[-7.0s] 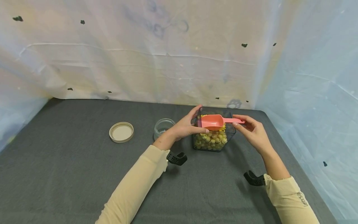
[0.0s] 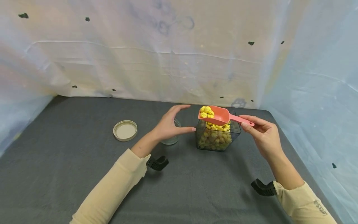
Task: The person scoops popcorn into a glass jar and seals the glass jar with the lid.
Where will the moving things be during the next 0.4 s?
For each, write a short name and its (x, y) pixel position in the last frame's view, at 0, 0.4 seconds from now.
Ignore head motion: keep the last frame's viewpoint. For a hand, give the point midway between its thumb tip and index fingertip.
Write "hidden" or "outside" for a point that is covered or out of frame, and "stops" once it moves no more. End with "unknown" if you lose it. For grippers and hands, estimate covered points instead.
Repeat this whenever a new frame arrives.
left hand: (191, 117) (182, 119)

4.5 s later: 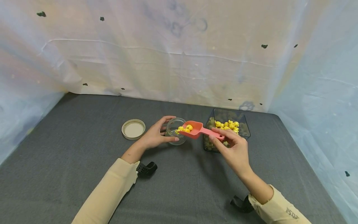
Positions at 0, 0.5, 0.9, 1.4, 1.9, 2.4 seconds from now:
scoopful of yellow popcorn: (185, 129) (186, 129) (186, 129) (185, 129) (177, 136) (177, 136)

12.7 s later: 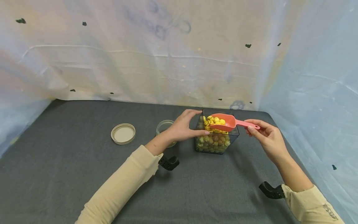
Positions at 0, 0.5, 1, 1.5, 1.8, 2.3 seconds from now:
pink plastic scoop: (228, 123) (224, 123) (219, 125) (216, 126) (212, 127) (207, 127)
scoopful of yellow popcorn: (216, 121) (211, 122) (206, 122) (201, 123) (198, 123) (194, 123)
left hand: (203, 122) (196, 122) (186, 123) (176, 123) (173, 125) (168, 129)
right hand: (245, 126) (241, 128) (237, 130) (233, 132) (229, 134) (225, 135)

